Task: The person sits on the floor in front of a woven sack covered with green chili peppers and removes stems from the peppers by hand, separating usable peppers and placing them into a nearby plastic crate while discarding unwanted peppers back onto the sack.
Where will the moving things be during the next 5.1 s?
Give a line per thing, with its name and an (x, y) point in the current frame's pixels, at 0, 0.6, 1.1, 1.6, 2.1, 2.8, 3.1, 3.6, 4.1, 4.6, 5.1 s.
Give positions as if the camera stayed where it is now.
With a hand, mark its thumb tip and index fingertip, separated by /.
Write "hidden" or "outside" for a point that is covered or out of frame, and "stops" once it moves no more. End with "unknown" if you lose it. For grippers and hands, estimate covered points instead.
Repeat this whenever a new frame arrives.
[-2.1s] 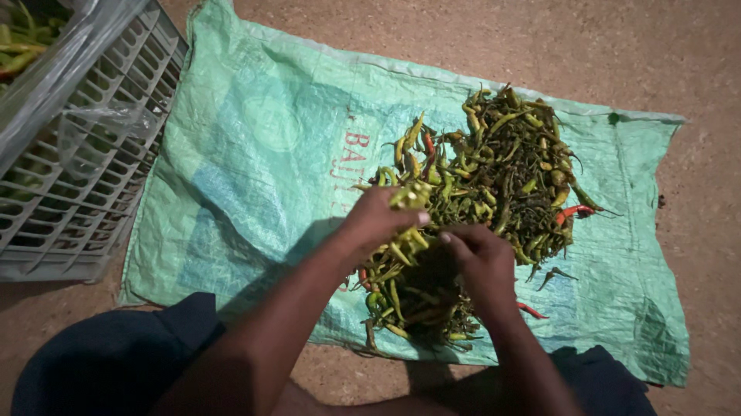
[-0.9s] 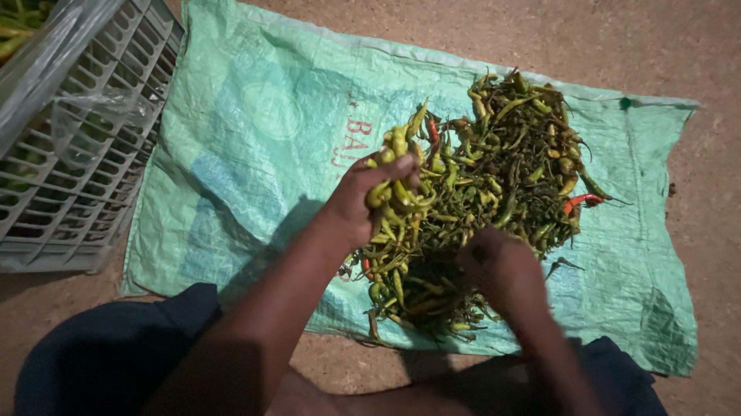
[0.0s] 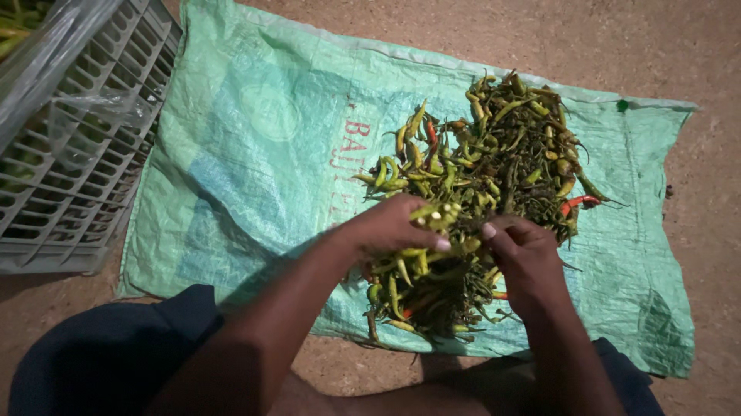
bunch of green chili peppers: (428, 226) (439, 226) (408, 193) (405, 189) (417, 204) (408, 197) (426, 229) (424, 220) (399, 201) (421, 207) (422, 203)
long green chili pepper: (454, 250) (457, 260) (434, 276) hidden hidden hidden hidden hidden hidden hidden hidden
light green chili pepper: hidden hidden hidden (452, 233) (426, 235) hidden hidden hidden hidden hidden hidden
curved green chili pepper: hidden hidden hidden hidden hidden (448, 268) (442, 254) (433, 241) hidden hidden hidden
left hand: (444, 247)/(439, 234) (456, 251)/(457, 236) (425, 186)/(428, 185) (427, 188)/(423, 183) (439, 204)/(430, 203) (427, 204)/(420, 194) (440, 246)/(447, 236) (443, 235)/(436, 223) (418, 199)/(424, 198) (443, 218)/(445, 199) (443, 219)/(439, 193)
right hand: (486, 230)/(483, 238) (500, 212)/(517, 216) (509, 219)/(523, 209) (473, 249)/(474, 240) (441, 246)/(443, 242) (457, 257)/(451, 246) (466, 239)/(455, 239) (474, 236)/(487, 235) (471, 247)/(471, 244) (463, 248)/(461, 232) (496, 218)/(490, 223)

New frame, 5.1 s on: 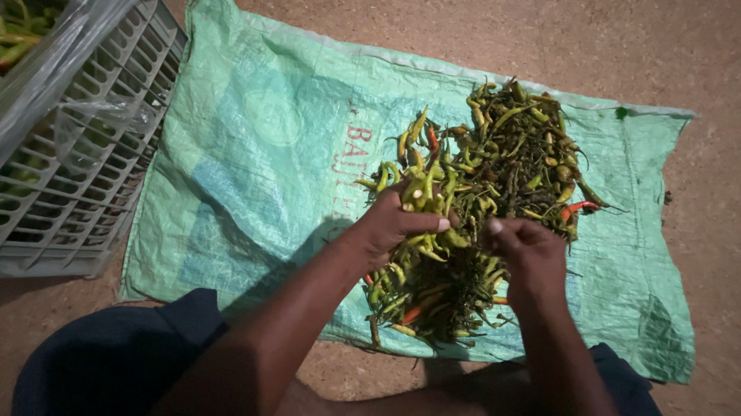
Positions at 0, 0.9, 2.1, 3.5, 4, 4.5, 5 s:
bunch of green chili peppers: (423, 208) (394, 190) (429, 234) (428, 235) (431, 234) (404, 206) (404, 205)
yellow-green chili pepper: hidden (397, 256) (451, 262) hidden hidden hidden hidden
left hand: (444, 224)/(439, 198) (405, 177)/(415, 169) (449, 244)/(442, 224) (441, 248)/(443, 240) (439, 262)/(432, 238) (422, 206)/(425, 195) (420, 202)/(424, 191)
right hand: (496, 223)/(490, 228) (408, 268)/(414, 260) (486, 222)/(500, 231) (463, 241)/(460, 236) (473, 234)/(471, 245) (457, 298)/(461, 298) (445, 299)/(443, 291)

